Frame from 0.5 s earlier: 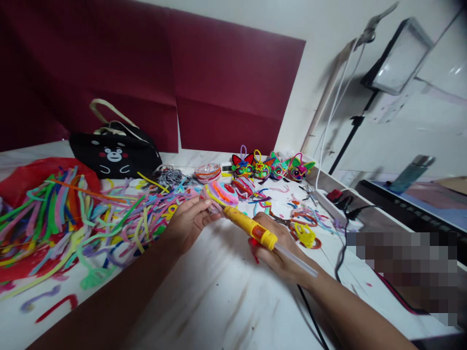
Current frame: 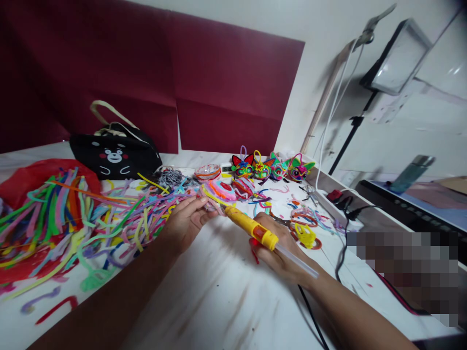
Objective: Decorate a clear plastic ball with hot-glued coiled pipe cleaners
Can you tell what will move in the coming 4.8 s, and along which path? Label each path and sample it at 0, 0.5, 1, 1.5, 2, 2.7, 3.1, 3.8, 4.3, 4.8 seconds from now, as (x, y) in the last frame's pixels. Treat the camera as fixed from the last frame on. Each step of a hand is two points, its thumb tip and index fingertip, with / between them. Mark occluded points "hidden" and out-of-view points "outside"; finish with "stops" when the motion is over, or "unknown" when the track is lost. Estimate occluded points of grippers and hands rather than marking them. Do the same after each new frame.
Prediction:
clear plastic ball with coiled pink and yellow pipe cleaners: (218, 196) (219, 197) (222, 200) (225, 201) (224, 201) (221, 198) (220, 198) (218, 197) (217, 196) (208, 192)
yellow hot glue gun: (251, 227) (251, 229) (250, 230) (249, 230) (251, 230) (252, 229) (252, 229) (252, 228) (251, 228) (240, 243)
left hand: (210, 199)/(209, 202) (212, 201)/(210, 205) (213, 204)/(216, 205) (222, 208)/(224, 204) (218, 207)/(219, 205) (212, 201)/(212, 205) (210, 201)/(212, 205) (203, 200)/(204, 198) (202, 200)/(202, 197) (195, 196)/(195, 194)
right hand: (255, 241)/(258, 241) (255, 245)/(256, 243) (255, 246)/(255, 243) (254, 245)/(255, 243) (256, 245)/(256, 244) (255, 246)/(257, 244) (255, 244)/(258, 245) (256, 244)/(258, 243) (255, 244)/(256, 242) (245, 253)/(243, 244)

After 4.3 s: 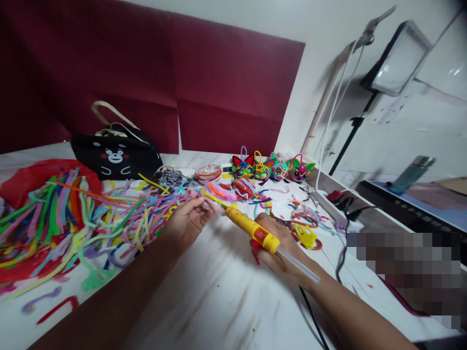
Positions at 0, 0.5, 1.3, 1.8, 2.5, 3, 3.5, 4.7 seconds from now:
clear plastic ball with coiled pink and yellow pipe cleaners: (217, 196) (209, 192) (230, 210) (231, 211) (234, 213) (235, 214) (236, 213) (246, 213)
yellow hot glue gun: (252, 228) (240, 243) (236, 258) stops
left hand: (202, 200)/(203, 197) (196, 196)/(195, 194) (234, 214)/(233, 210) (237, 217)/(235, 210) (234, 217)/(234, 215) (232, 217)/(231, 217) (233, 218)/(231, 214) (231, 211)/(232, 209)
right hand: (255, 244)/(257, 243) (245, 254)/(243, 245) (244, 234)/(244, 236) (247, 231)/(247, 238) (244, 229)/(249, 238) (244, 230)/(250, 239) (243, 230)/(250, 239) (248, 226)/(258, 201)

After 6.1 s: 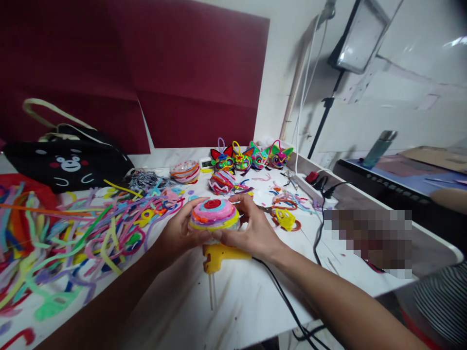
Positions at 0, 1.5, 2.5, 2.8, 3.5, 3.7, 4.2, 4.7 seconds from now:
clear plastic ball with coiled pink and yellow pipe cleaners: (214, 218) (212, 219) (210, 219) (215, 209) (200, 202) (190, 197) (188, 197) (185, 197)
left hand: (215, 230)/(210, 202) (213, 231)/(208, 202) (211, 230)/(200, 195) (211, 220)/(194, 196) (199, 209)/(196, 202) (190, 203)/(185, 200) (185, 203)/(177, 204) (180, 201)/(172, 203)
right hand: (218, 237)/(228, 204) (218, 232)/(224, 207) (214, 241)/(221, 204) (216, 232)/(228, 195) (224, 222)/(225, 209) (227, 253)/(224, 244) (229, 267)/(216, 251) (221, 254)/(212, 242)

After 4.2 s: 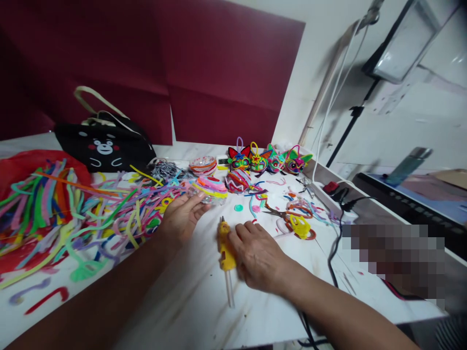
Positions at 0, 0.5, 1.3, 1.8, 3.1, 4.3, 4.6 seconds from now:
yellow hot glue gun: (227, 248) (228, 243) (232, 237) stops
left hand: (206, 194)/(199, 194) (201, 192)/(194, 193) (211, 197)/(208, 192) (212, 197)/(212, 191) stops
right hand: (242, 263)/(230, 245) (237, 249)/(230, 236) (238, 241)/(233, 235) (237, 241)/(233, 238) (237, 241)/(234, 241) (235, 241)/(237, 243) (236, 242)/(238, 245)

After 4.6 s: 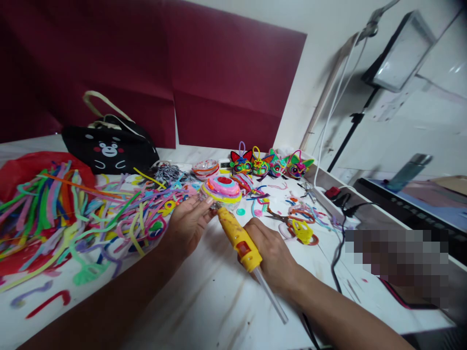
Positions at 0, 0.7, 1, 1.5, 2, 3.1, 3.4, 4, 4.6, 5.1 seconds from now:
clear plastic ball with coiled pink and yellow pipe cleaners: (221, 193) (220, 192) (220, 192) (220, 191) (219, 191) (221, 193) (221, 193) (220, 194) (215, 191) (204, 188)
yellow hot glue gun: (240, 240) (240, 241) (239, 240) (240, 241) (240, 242) (240, 241) (240, 242) (240, 242) (241, 239) (231, 249)
left hand: (213, 199)/(215, 192) (213, 198)/(213, 191) (213, 198)/(213, 191) (212, 197)/(212, 191) (211, 197)/(209, 193) (215, 198)/(214, 192) (214, 198)/(213, 192) (213, 198)/(210, 191) (211, 196)/(203, 191) (206, 191)/(196, 187)
right hand: (241, 246)/(242, 249) (240, 246)/(242, 249) (240, 247)/(241, 248) (239, 248)/(241, 248) (240, 248)/(242, 249) (241, 247)/(242, 250) (241, 247)/(242, 250) (241, 248)/(242, 251) (244, 247)/(243, 249) (235, 262)/(237, 247)

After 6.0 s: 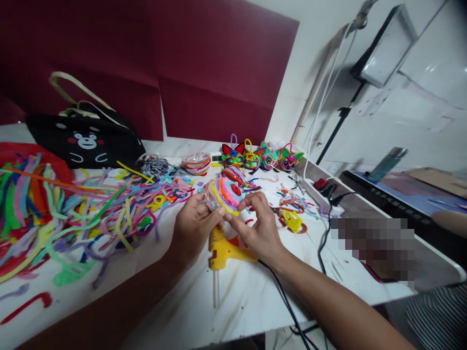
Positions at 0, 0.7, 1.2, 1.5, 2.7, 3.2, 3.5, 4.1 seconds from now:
clear plastic ball with coiled pink and yellow pipe cleaners: (223, 197) (227, 201) (226, 207) (223, 208) hidden hidden (207, 189) (214, 191)
right hand: (229, 215)/(239, 211) (231, 216)/(242, 213) (231, 216)/(240, 213) (231, 220)/(237, 212) (228, 231)/(229, 245) (225, 239)/(223, 244) (223, 236)/(221, 246) (222, 252)/(222, 262)

